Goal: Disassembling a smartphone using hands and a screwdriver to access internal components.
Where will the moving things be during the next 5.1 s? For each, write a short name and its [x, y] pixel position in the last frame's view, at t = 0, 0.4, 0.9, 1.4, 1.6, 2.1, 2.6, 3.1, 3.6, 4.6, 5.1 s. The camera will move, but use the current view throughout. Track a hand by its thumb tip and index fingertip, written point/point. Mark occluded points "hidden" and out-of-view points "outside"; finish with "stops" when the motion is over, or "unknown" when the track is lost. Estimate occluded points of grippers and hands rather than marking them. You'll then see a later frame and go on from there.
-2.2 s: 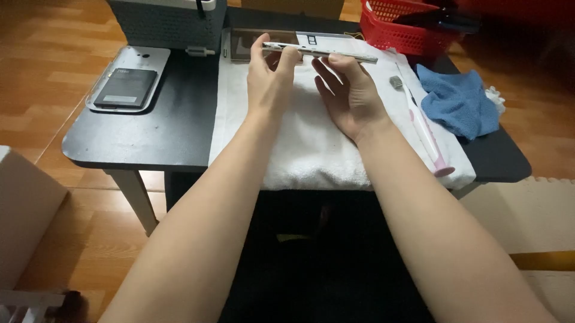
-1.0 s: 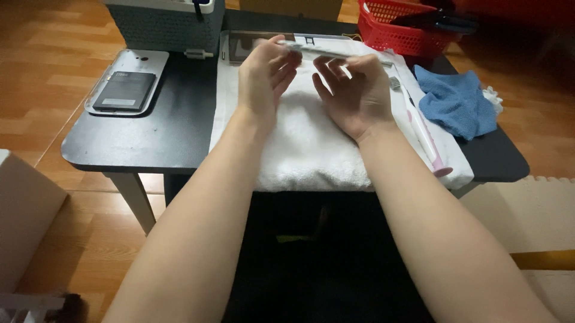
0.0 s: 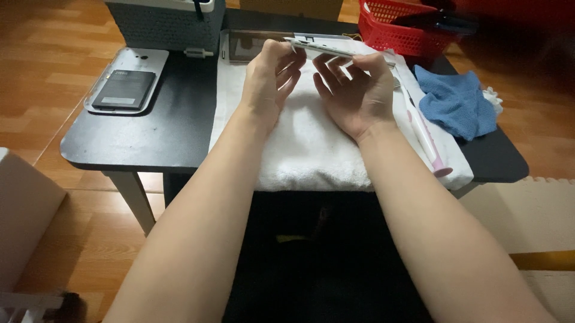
white smartphone without back cover: [340, 52] [342, 50] [332, 53] [329, 56] [333, 57] [339, 57] [343, 57] [347, 54] [330, 56] [310, 44] [302, 41]
left hand: [285, 48]/[294, 51] [289, 46]/[299, 56] [301, 54]/[278, 40] [320, 61]/[267, 43] [324, 61]/[270, 46] [305, 54]/[282, 41] [301, 53]/[289, 42] [290, 50]/[292, 44] [318, 49]/[280, 40] [287, 33]/[260, 39] [311, 48]/[237, 30]
right hand: [354, 61]/[349, 62] [357, 56]/[348, 63] [343, 58]/[342, 59] [329, 63]/[339, 69] [332, 64]/[340, 67] [343, 64]/[341, 61] [345, 64]/[343, 63] [355, 60]/[350, 64] [333, 64]/[339, 67] [354, 54]/[343, 55] [347, 56]/[335, 50]

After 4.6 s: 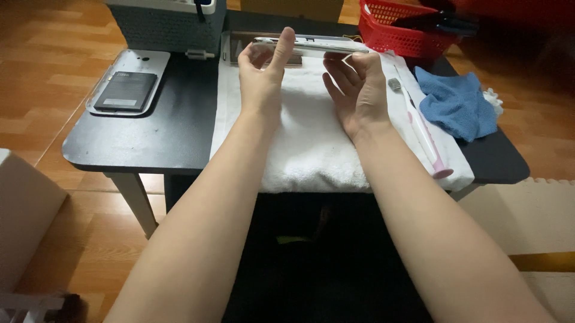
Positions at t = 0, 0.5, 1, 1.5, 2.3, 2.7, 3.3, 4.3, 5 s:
white smartphone without back cover: [311, 47] [303, 44] [298, 45] [298, 45] [297, 41] [297, 41] [297, 41] [307, 46] [320, 50]
left hand: [288, 36]/[261, 42] [312, 51]/[238, 33] [304, 51]/[235, 35] [303, 51]/[244, 30] [299, 45]/[249, 31] [298, 44]/[256, 30] [297, 43]/[262, 31] [297, 45]/[256, 30] [309, 52]/[270, 46]
right hand: [355, 57]/[343, 58] [348, 59]/[336, 53] [350, 58]/[332, 51] [351, 56]/[333, 53] [356, 50]/[327, 45] [354, 51]/[333, 50] [355, 51]/[338, 50] [348, 45]/[337, 62] [340, 51]/[339, 56]

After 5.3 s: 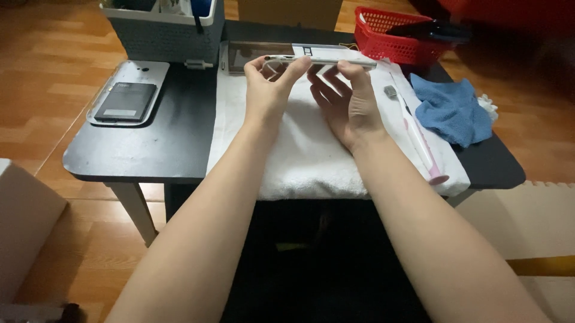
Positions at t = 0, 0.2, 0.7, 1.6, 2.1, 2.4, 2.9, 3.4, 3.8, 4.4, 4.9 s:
white smartphone without back cover: [321, 62] [320, 65] [323, 71] [325, 70] [319, 76] [325, 69] [324, 63] [285, 61] [310, 77] [311, 84] [311, 85]
left hand: [304, 60]/[268, 58] [303, 62]/[280, 54] [312, 65]/[286, 71] [307, 64]/[291, 67] [294, 63]/[284, 77] [306, 58]/[294, 57] [306, 59]/[303, 65] [254, 61]/[275, 57] [293, 65]/[307, 61] [305, 74]/[316, 82] [303, 73]/[317, 80]
right hand: [339, 64]/[341, 70] [338, 69]/[353, 57] [340, 76]/[354, 69] [342, 75]/[349, 76] [336, 84]/[349, 84] [340, 76]/[352, 72] [331, 69]/[364, 59] [316, 95]/[329, 43] [325, 68]/[310, 56] [339, 73]/[329, 46] [339, 76]/[326, 49]

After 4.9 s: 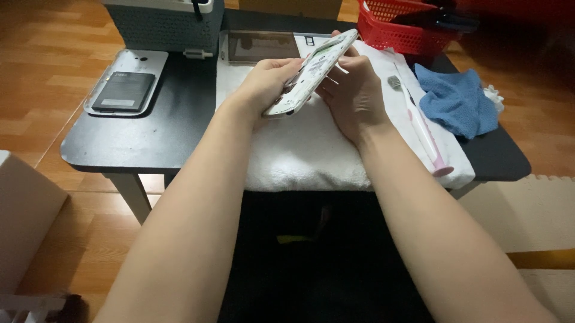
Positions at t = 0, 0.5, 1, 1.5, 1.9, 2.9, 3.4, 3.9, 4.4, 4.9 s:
white smartphone without back cover: [313, 74] [312, 75] [328, 60] [324, 49] stops
left hand: [304, 61]/[319, 68] [303, 56]/[313, 78] [260, 21]/[284, 49] [325, 55]/[261, 36] [324, 57]/[253, 36] [321, 58]/[253, 38] [323, 58]/[250, 34] [318, 55]/[265, 32] [312, 55]/[275, 37] [309, 54]/[280, 37]
right hand: [342, 63]/[328, 35] [340, 64]/[331, 46] [365, 57]/[367, 41] [352, 54]/[358, 57] [333, 57]/[364, 36] [333, 58]/[358, 46] [337, 59]/[348, 55] [334, 58]/[339, 58] [342, 58]/[341, 65] [346, 58]/[350, 61]

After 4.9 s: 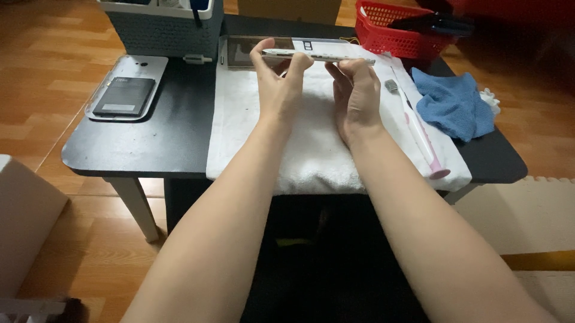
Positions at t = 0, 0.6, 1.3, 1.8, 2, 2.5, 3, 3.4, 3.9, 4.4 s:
white smartphone without back cover: [318, 57] [320, 54] [327, 57] [319, 57] [317, 57] [311, 59] [305, 58] [300, 57] stops
left hand: [305, 60]/[277, 43] [296, 57]/[267, 44] [305, 61]/[275, 48] [294, 61]/[269, 48] [292, 62]/[267, 48] [283, 61]/[263, 51] [277, 56]/[256, 55] [271, 57]/[253, 55] [268, 58]/[248, 55] [265, 57]/[250, 56]
right hand: [343, 63]/[346, 66] [344, 61]/[354, 59] [340, 65]/[363, 47] [337, 62]/[355, 51] [335, 62]/[354, 49] [341, 61]/[350, 50] [340, 60]/[339, 62] [340, 60]/[333, 63] [341, 61]/[335, 53] [348, 57]/[334, 65]

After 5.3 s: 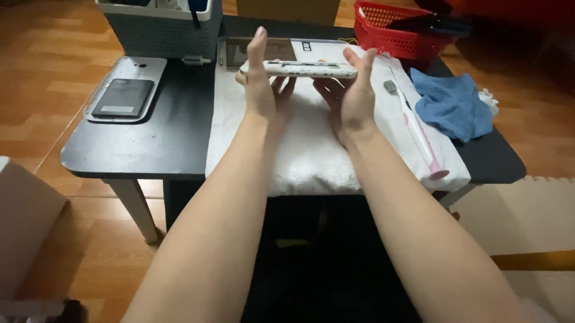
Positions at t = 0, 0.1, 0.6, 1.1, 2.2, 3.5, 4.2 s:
white smartphone without back cover: [299, 69] [303, 70] [333, 55] [332, 56] [336, 60] stops
left hand: [260, 36]/[264, 36] [262, 31]/[268, 40] [313, 55]/[275, 43] [305, 53]/[272, 43] [293, 57]/[283, 42] [291, 60]/[289, 42] [300, 55]/[298, 35]
right hand: [376, 52]/[343, 49] [387, 49]/[346, 48] [390, 47]/[347, 49] [352, 47]/[360, 57] [339, 53]/[362, 58] [350, 62]/[343, 55] [360, 64]/[348, 53]

